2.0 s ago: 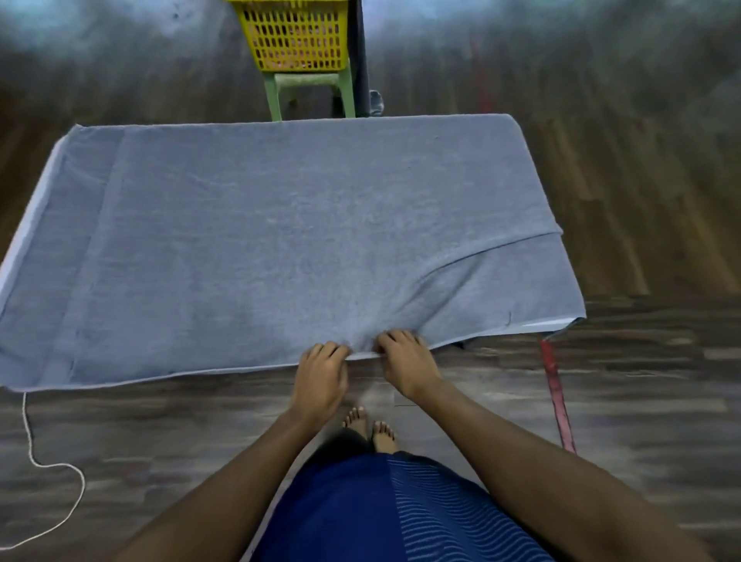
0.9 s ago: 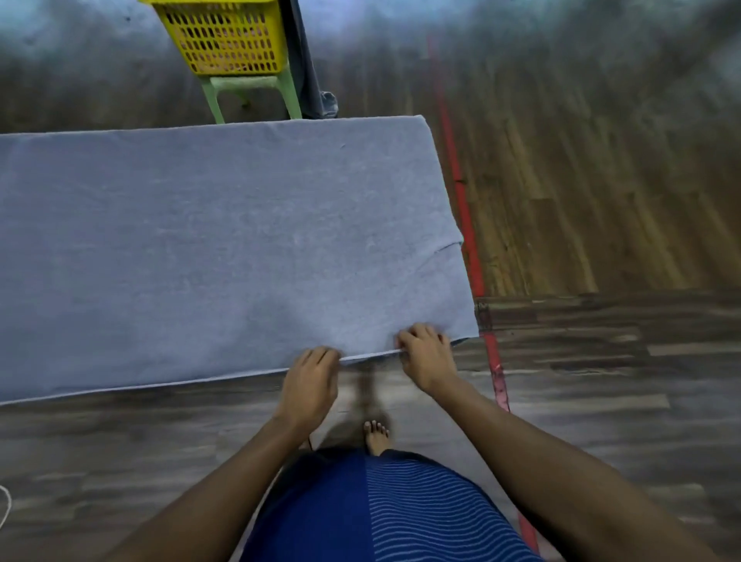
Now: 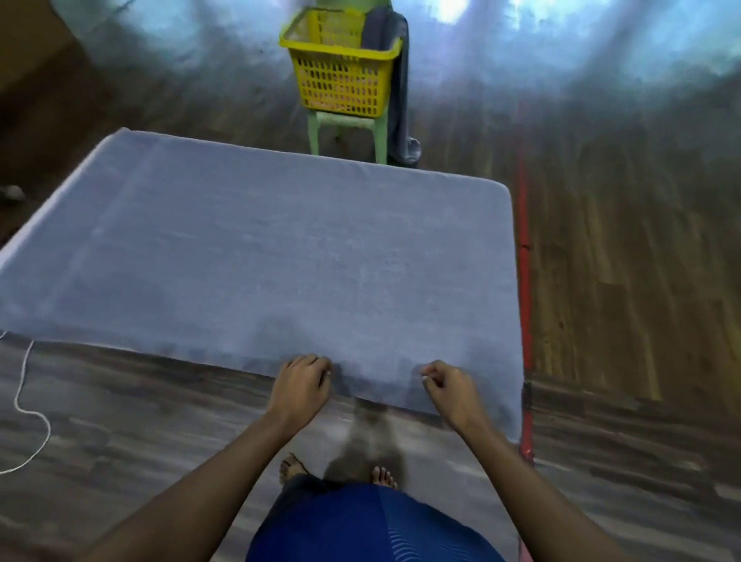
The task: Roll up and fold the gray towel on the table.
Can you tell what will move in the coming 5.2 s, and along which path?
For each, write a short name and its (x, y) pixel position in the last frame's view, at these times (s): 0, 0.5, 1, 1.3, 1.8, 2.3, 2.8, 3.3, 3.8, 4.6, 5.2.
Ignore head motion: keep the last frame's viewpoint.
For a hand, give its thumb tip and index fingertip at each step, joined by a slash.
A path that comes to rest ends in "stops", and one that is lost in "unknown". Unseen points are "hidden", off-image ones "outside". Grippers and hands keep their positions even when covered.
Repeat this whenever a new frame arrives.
gray towel: (289, 261) (289, 261) (289, 261) (289, 261) (289, 261) (289, 261) (289, 261) (259, 257) (263, 262) (261, 261) (272, 262)
left hand: (323, 376)/(328, 373) (85, 365)/(99, 367) outside outside outside outside (46, 153)/(59, 158) (75, 155)/(89, 157) (93, 145)/(99, 152) (96, 145)/(107, 146) (107, 133)/(109, 139)
right hand: (426, 379)/(421, 376) (194, 325)/(186, 329) outside outside outside outside outside/(6, 266) outside outside outside outside

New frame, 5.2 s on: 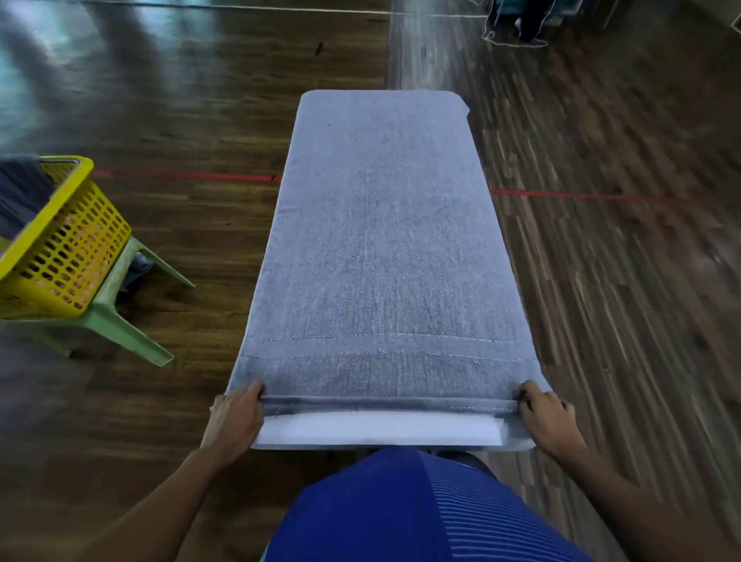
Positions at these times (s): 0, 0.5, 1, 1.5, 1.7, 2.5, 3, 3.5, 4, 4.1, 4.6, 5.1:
left hand: (255, 402)/(264, 401) (259, 419)/(270, 399) (260, 427)/(268, 408) (261, 408)/(269, 398) (268, 409)/(275, 405) (262, 412)/(266, 390) (261, 398)/(263, 396) (255, 395)/(261, 382) (261, 390)/(264, 387) (263, 389)/(266, 389) (262, 396)/(270, 381) (272, 386)/(270, 395)
right hand: (527, 403)/(516, 402) (513, 427)/(509, 412) (519, 430)/(522, 409) (534, 420)/(518, 401) (546, 408)/(531, 401) (524, 420)/(516, 403) (519, 397)/(518, 399) (520, 398)/(521, 396) (513, 392)/(510, 389) (515, 389)/(513, 392) (515, 403)/(510, 395) (510, 383)/(504, 385)

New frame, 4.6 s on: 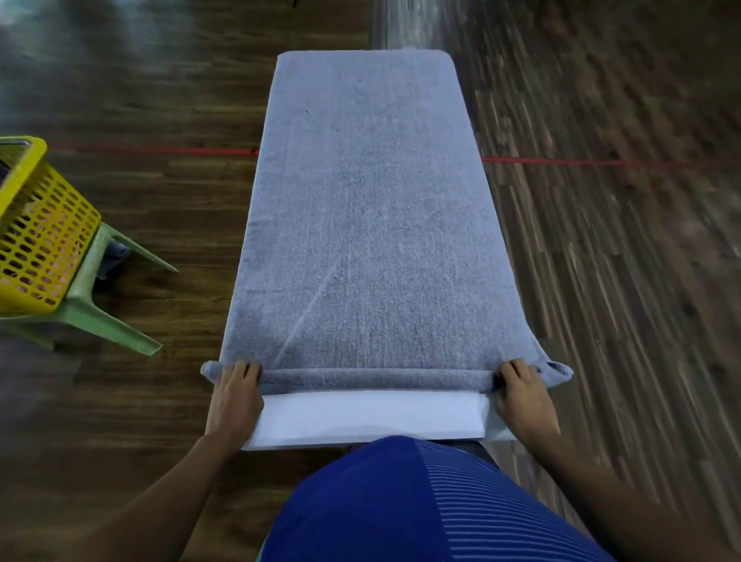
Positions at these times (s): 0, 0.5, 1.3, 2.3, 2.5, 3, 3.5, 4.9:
gray towel: (370, 213) (372, 216) (372, 218) (370, 218) (370, 218) (370, 217) (370, 225) (371, 231)
left hand: (247, 398)/(256, 382) (257, 388)/(256, 396) (259, 382)/(263, 386) (263, 378)/(263, 381) (253, 375)/(255, 365) (261, 383)/(266, 361) (255, 373)/(256, 361) (262, 373)/(265, 367)
right hand: (509, 393)/(504, 385) (504, 373)/(498, 375) (500, 372)/(498, 369) (493, 362)/(488, 366) (495, 371)/(495, 364) (496, 379)/(488, 363) (500, 366)/(502, 366) (488, 359)/(486, 352)

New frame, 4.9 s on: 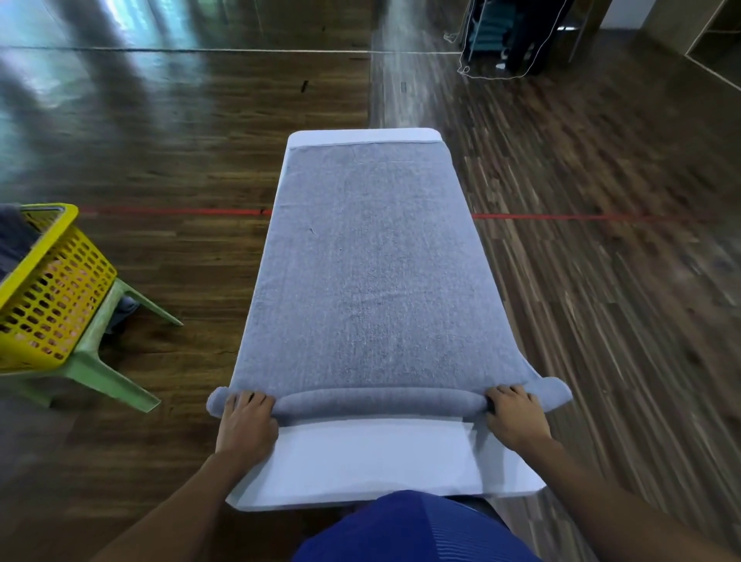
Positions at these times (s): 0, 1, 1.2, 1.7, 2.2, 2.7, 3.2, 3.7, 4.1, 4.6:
gray towel: (374, 284) (376, 290) (376, 295) (377, 292) (377, 301) (377, 304) (378, 305) (379, 318) (379, 312) (380, 325)
left hand: (267, 424)/(270, 418) (274, 398)/(272, 402) (269, 396)/(268, 395) (270, 417)/(274, 401) (267, 402)/(272, 393) (281, 404)/(281, 402) (269, 437)/(274, 401) (282, 396)/(276, 405) (277, 396)/(279, 392) (283, 401)/(273, 408)
right hand: (491, 407)/(488, 400) (487, 392)/(489, 395) (487, 395)/(489, 392) (488, 405)/(483, 388) (492, 398)/(494, 395) (486, 402)/(485, 396) (494, 431)/(484, 402) (482, 410)/(483, 397) (494, 414)/(486, 385) (487, 400)/(484, 395)

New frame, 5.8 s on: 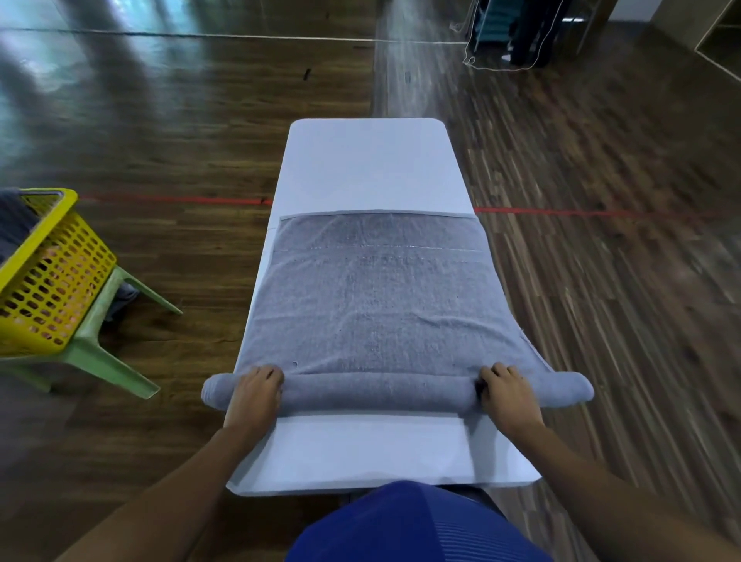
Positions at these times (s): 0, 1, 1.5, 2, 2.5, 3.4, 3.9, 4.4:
gray towel: (384, 327) (384, 333) (385, 352) (385, 346) (386, 359) (389, 360) (389, 368) (391, 352)
left hand: (276, 384)/(277, 384) (279, 425)/(282, 390) (282, 384)/(276, 378) (288, 403)/(285, 385) (293, 380)/(288, 377) (292, 382)/(290, 376) (294, 376)/(290, 365) (294, 389)/(299, 355)
right hand: (493, 396)/(489, 391) (484, 424)/(478, 392) (477, 391)/(480, 379) (478, 405)/(473, 382) (482, 385)/(478, 374) (478, 385)/(476, 376) (467, 394)/(474, 378) (470, 400)/(472, 367)

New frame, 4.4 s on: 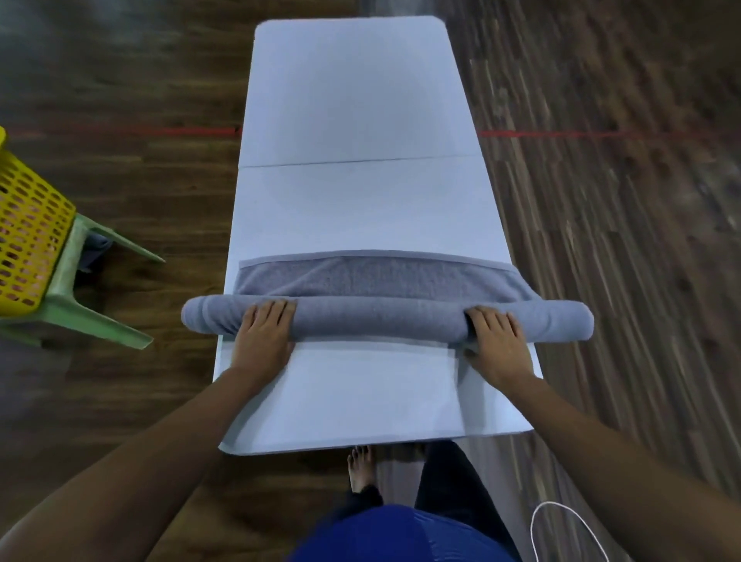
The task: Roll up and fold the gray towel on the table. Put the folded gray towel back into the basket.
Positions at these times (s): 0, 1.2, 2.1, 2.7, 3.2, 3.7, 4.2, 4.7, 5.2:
gray towel: (386, 308) (377, 290) (383, 312) (389, 341) (359, 355) (54, 399) outside outside outside
left hand: (283, 351)/(285, 315) (292, 295)/(280, 274) (375, 316)/(353, 313) (312, 387)/(295, 363) (272, 414)/(250, 396) outside outside outside outside
right hand: (468, 355)/(471, 321) (451, 278)/(459, 267) (396, 308)/(416, 316) (370, 360)/(412, 296) (350, 370)/(362, 306) (22, 421)/(40, 339) outside outside outside

